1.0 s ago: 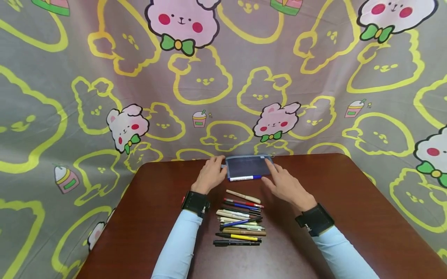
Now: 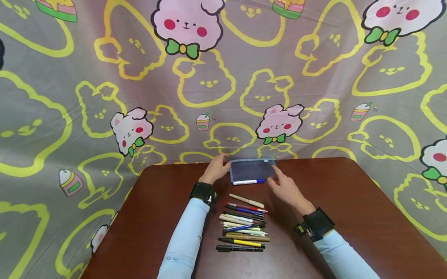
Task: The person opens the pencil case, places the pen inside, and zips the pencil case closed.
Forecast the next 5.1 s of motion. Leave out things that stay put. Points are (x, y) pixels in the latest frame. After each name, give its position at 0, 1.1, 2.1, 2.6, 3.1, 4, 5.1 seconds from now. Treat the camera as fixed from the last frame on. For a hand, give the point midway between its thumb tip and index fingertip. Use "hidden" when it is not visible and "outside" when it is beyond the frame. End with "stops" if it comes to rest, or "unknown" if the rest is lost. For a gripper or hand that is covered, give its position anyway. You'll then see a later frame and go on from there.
white marker with blue cap: (249, 182) (249, 182) (247, 181) (247, 183) (247, 184) (253, 168) (254, 158)
left hand: (229, 159) (230, 164) (230, 167) (227, 166) (232, 163) (231, 157) (230, 169)
right hand: (270, 173) (260, 186) (253, 183) (252, 184) (252, 185) (258, 170) (261, 159)

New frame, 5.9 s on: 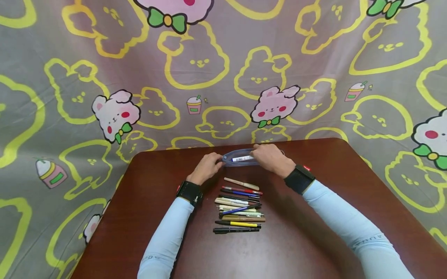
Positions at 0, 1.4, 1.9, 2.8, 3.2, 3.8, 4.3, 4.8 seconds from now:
beige pen: (242, 184) (242, 184) (242, 184) (241, 182) (242, 176) (242, 165) (244, 159) (244, 162)
right hand: (254, 157) (251, 178) (244, 182) (245, 184) (247, 178) (249, 167) (252, 160) (253, 156)

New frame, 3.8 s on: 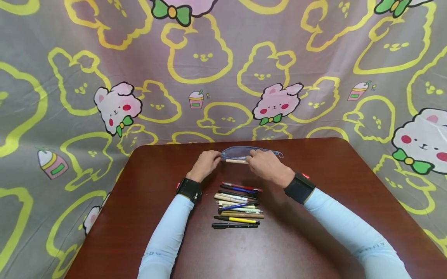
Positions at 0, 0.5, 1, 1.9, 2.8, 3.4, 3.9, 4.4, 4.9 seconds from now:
red and clear pen: (242, 187) (242, 187) (242, 187) (242, 187) (240, 186) (242, 185) (244, 173) (244, 160) (245, 155)
right hand: (250, 165) (253, 157) (254, 153) (246, 172) (245, 188) (246, 187) (249, 178) (250, 164) (252, 156)

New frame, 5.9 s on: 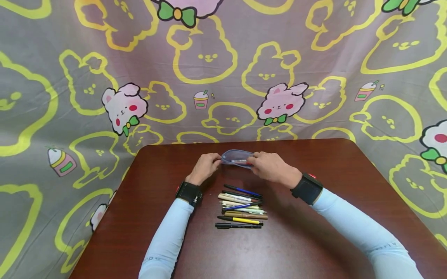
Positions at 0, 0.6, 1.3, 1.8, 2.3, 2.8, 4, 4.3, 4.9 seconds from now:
blue pen with black grip: (243, 191) (243, 191) (243, 190) (244, 184) (246, 170) (249, 163) stops
right hand: (251, 169) (248, 191) (248, 194) (250, 187) (252, 174) (254, 165) (245, 184) (243, 194) (241, 208)

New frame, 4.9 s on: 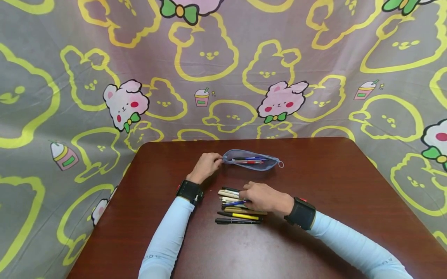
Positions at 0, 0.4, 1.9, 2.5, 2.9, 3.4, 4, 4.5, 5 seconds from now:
slim blue pen: (240, 203) (240, 203) (245, 164) (248, 163) (248, 163) (248, 163) (248, 163) (248, 163) hidden
slim black pen: (236, 190) (236, 190) (236, 190) (236, 190) (236, 190) (238, 193) (238, 193) (239, 181) (244, 164)
right hand: (242, 205) (240, 206) (249, 157) (246, 166) (243, 187) (243, 193) (242, 193) (243, 183) (249, 167)

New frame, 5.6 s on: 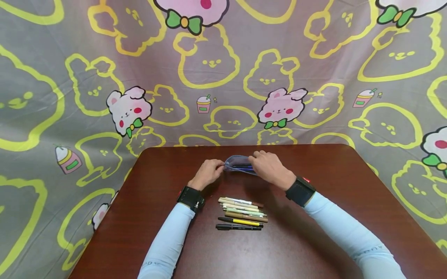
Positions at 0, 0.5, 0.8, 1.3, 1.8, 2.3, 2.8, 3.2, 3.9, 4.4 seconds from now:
white pen: (241, 201) (241, 201) (241, 201) (241, 201) (240, 200) (241, 200) (242, 194) (246, 176) (249, 170) (247, 167)
right hand: (252, 163) (246, 177) (244, 188) (242, 199) (244, 204) (243, 202) (245, 197) (249, 180) (251, 166) (250, 167)

